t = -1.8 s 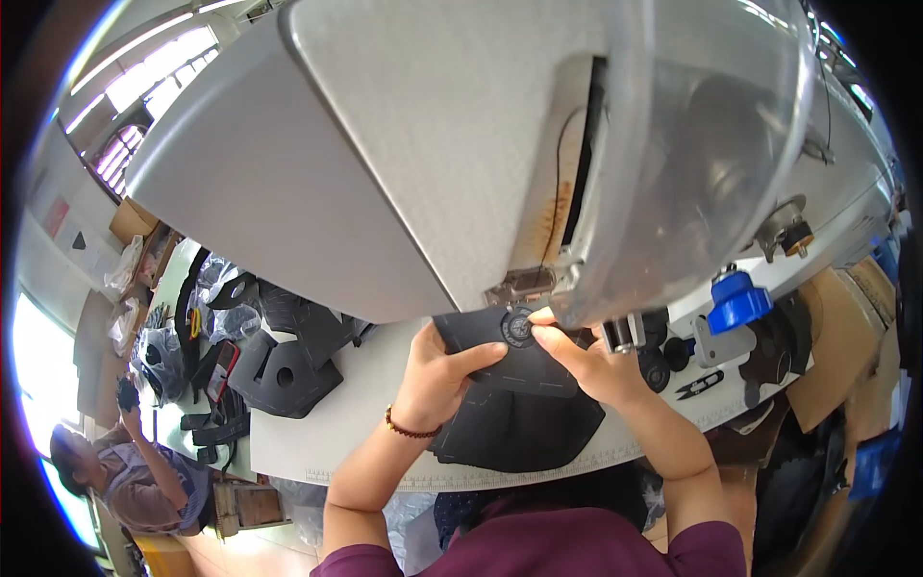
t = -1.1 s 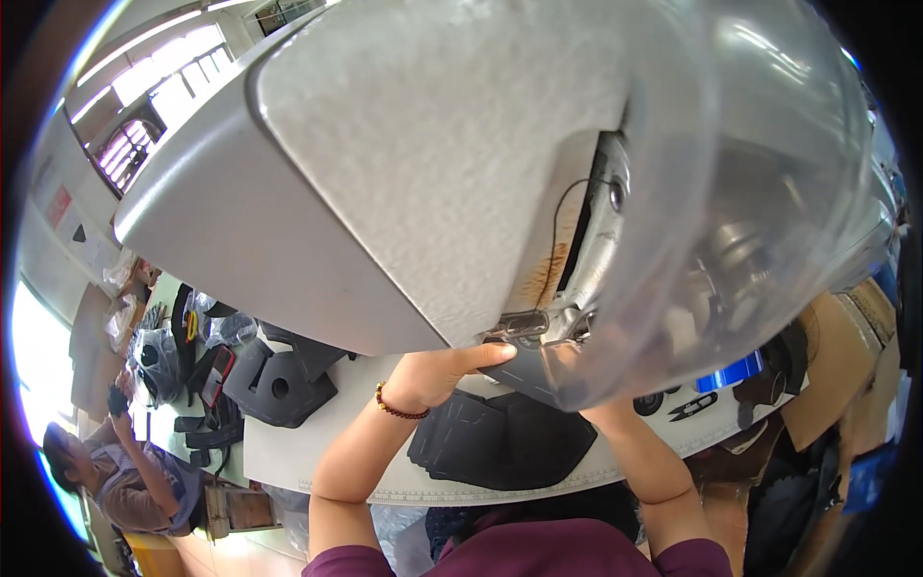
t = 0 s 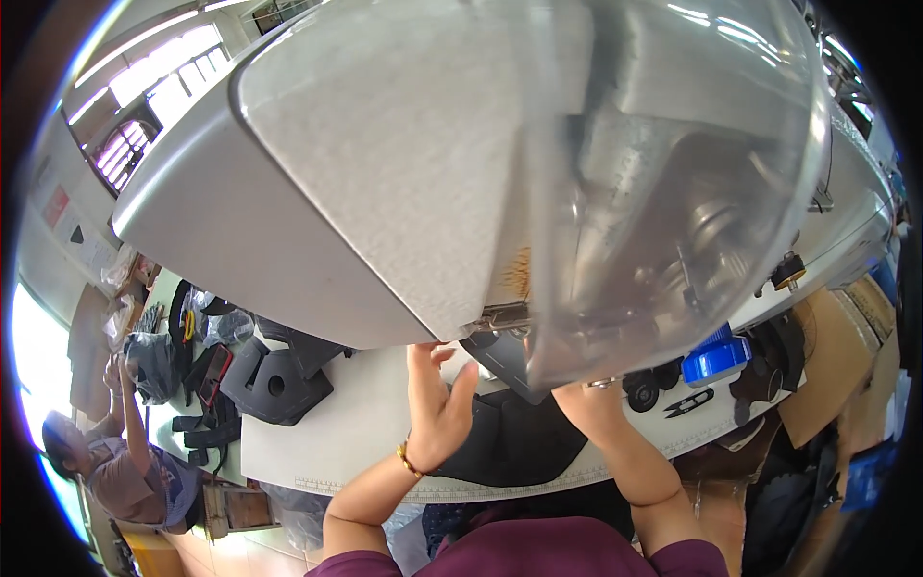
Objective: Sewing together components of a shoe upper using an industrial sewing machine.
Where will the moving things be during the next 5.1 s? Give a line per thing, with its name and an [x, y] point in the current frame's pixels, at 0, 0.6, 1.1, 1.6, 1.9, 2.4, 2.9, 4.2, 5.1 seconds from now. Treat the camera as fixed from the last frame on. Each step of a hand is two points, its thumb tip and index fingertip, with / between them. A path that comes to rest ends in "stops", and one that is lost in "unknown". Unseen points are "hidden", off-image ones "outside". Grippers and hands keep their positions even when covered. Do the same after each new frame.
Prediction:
black shoe upper panel with round logo: [508, 361] [493, 348] [488, 348] [524, 371] [521, 373] [519, 366] [487, 351] stops
left hand: [479, 366]/[462, 333] [508, 394]/[518, 366] [515, 392]/[521, 370] [497, 382]/[515, 360] [481, 381]/[510, 359] [478, 384]/[507, 361] [512, 394]/[518, 372] [513, 393]/[524, 359] [505, 389]/[517, 361]
right hand: [543, 360]/[551, 350] [573, 344]/[587, 330] [565, 334]/[574, 327] [547, 354]/[550, 343] [539, 354]/[541, 345] [568, 348]/[574, 330] [586, 306]/[592, 284] [555, 341]/[560, 307] [568, 343]/[571, 304]

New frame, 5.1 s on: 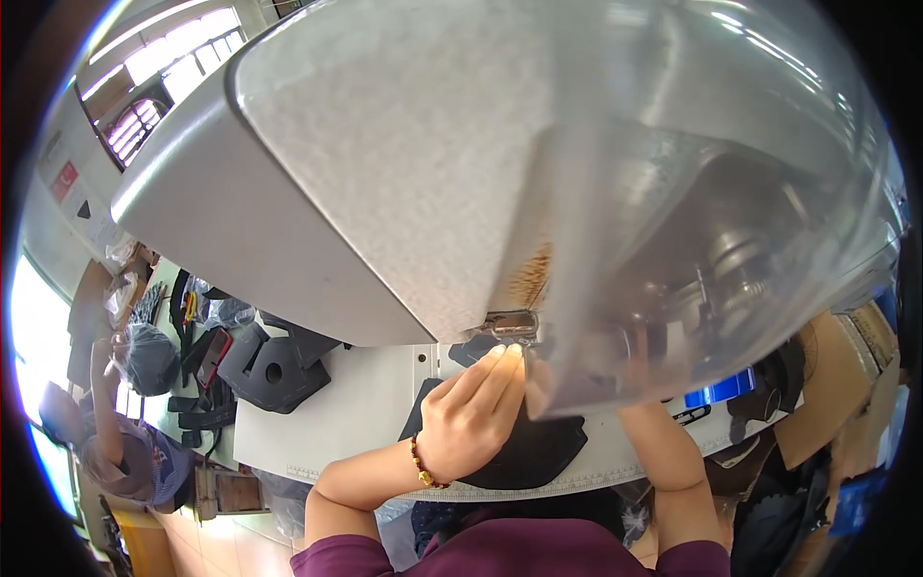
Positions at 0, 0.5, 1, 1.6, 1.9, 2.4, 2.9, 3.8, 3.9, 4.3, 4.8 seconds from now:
black shoe upper panel with round logo: [487, 349] [520, 373] [518, 369] [490, 348] [490, 352] [513, 365] [523, 380] [526, 384] [526, 383] [528, 376] [515, 391]
left hand: [499, 392]/[513, 365] [487, 381]/[510, 362] [473, 375]/[502, 356] [503, 391]/[510, 384] [503, 396]/[510, 377] [497, 384]/[515, 365] [506, 390]/[514, 365] [504, 390]/[516, 367] [500, 388]/[514, 367] [493, 384]/[509, 361] [492, 389]/[515, 361]
right hand: [567, 349]/[572, 310] [542, 364]/[546, 335] [545, 351]/[544, 351] [576, 331]/[591, 316] [583, 350]/[593, 335] [562, 354]/[566, 342] [564, 338]/[565, 312] [566, 332]/[574, 303] [563, 339]/[570, 311] [549, 360]/[554, 342] [559, 352]/[563, 343]

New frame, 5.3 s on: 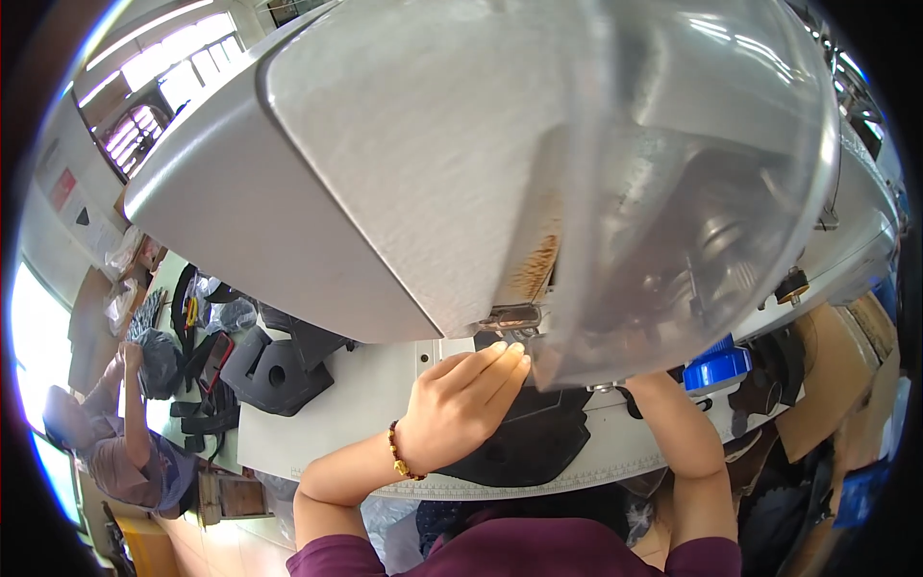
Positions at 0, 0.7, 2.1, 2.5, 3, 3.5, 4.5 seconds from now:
black shoe upper panel with round logo: [534, 381] [525, 374] [516, 425] [513, 406] [508, 421] [513, 386] [513, 391]
left hand: [498, 393]/[519, 363] [479, 375]/[513, 355] [497, 405]/[509, 384] [491, 383]/[516, 354] [488, 397]/[506, 377] [487, 384]/[511, 355] [497, 387]/[506, 381]
right hand: [557, 340]/[553, 331] [540, 341]/[551, 320] [549, 352]/[550, 313] [552, 347]/[546, 305] [571, 378]/[551, 350] [554, 358]/[556, 337] [558, 346]/[569, 327]

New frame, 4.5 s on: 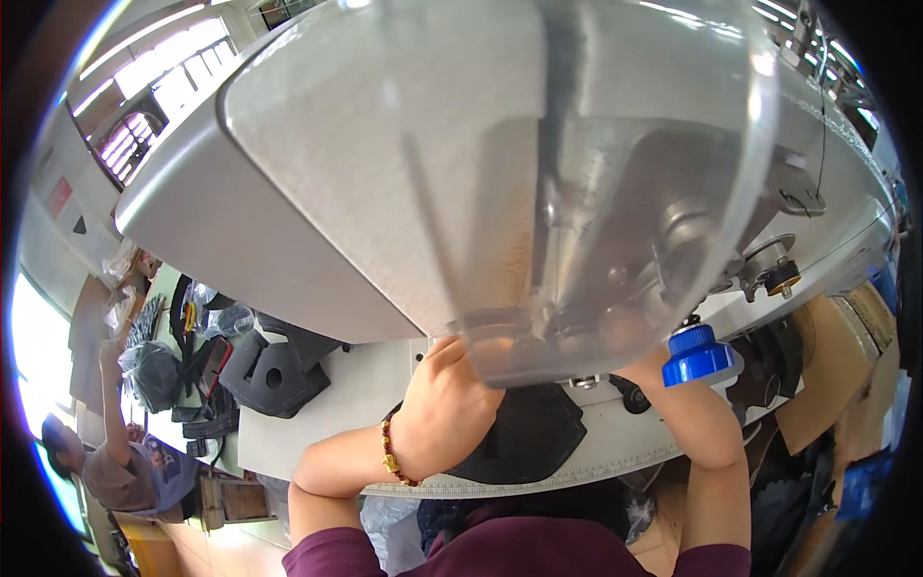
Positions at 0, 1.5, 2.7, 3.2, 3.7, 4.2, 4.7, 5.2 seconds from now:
black shoe upper panel with round logo: [505, 389] [430, 381] [506, 369] [523, 370] [514, 367] [508, 365] [497, 357] [508, 364]
left hand: [490, 386]/[498, 380] [511, 396]/[513, 367] [469, 378]/[493, 350] [490, 386]/[506, 359] [481, 380]/[499, 358] [459, 364]/[492, 346] [454, 325]/[472, 317] [472, 319]/[480, 291]
right hand: [551, 344]/[562, 324] [553, 336]/[551, 315] [531, 363]/[538, 360] [560, 350]/[568, 329] [542, 348]/[546, 337] [544, 332]/[557, 328] [531, 360]/[536, 345] [539, 357]/[537, 345]

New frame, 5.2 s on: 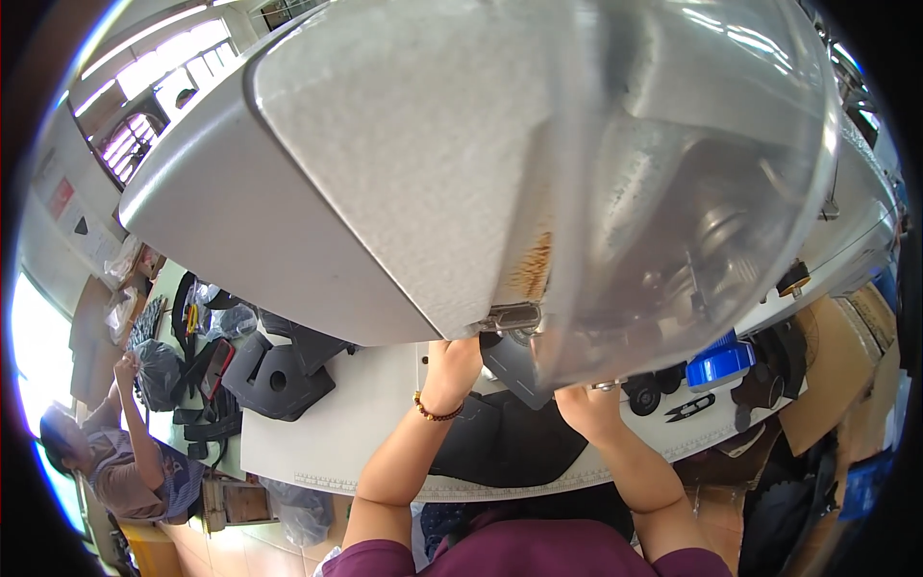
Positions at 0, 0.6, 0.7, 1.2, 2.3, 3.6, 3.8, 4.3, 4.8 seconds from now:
black shoe upper panel with round logo: [513, 366] [501, 362] [500, 363] hidden [425, 414] [339, 346] stops
black shoe upper panel with round hole: [505, 440] [505, 440] [505, 440] [505, 440] [505, 440] [522, 439] [520, 438] [489, 453] [457, 431]
round black logo patch: hidden hidden hidden hidden hidden [637, 343] [619, 353] [567, 425] [586, 395]
left hand: [476, 322]/[484, 293] [476, 305]/[477, 271] [464, 303]/[466, 272] [357, 292]/[357, 270] [385, 434]/[412, 397] [468, 454]/[449, 409] [438, 437]/[436, 413] [427, 441]/[444, 415] [471, 460]/[482, 439]
right hand: [545, 359]/[542, 348] [532, 361]/[534, 349] [532, 362]/[535, 348] [542, 373]/[536, 361] [487, 393]/[454, 381] [641, 356]/[627, 354] [627, 366]/[620, 358] [582, 423]/[569, 412] [591, 397]/[587, 389]

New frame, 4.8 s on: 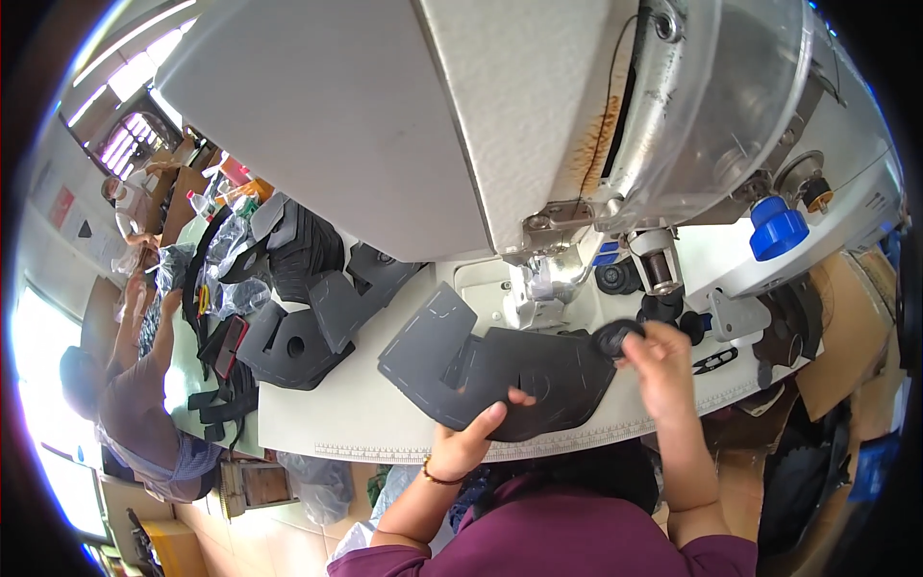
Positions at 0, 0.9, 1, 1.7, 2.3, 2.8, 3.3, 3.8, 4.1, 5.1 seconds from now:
black shoe upper panel with round hole: [493, 372] [495, 357] [493, 357] [492, 364] [486, 354] [480, 339] [501, 324] [544, 305] stops
round black logo patch: [617, 340] [535, 368] [533, 368] [536, 374] [530, 366] [525, 355] [523, 329] hidden hidden hidden
left hand: [504, 411]/[513, 389] [539, 405]/[520, 359] [537, 404]/[518, 357] [534, 407]/[515, 354] [529, 396]/[510, 346] [525, 382]/[508, 338] [514, 354]/[508, 310] [531, 288]/[524, 255] [537, 283]/[527, 271] [542, 294]/[542, 250]
right hand: [623, 342]/[618, 335] [550, 374]/[548, 351] [549, 372]/[547, 351] [549, 380]/[540, 353] [545, 371]/[536, 346] [535, 357]/[534, 339] [548, 338]/[544, 317] [575, 293]/[583, 281] [577, 295]/[582, 287] [568, 293]/[576, 286]

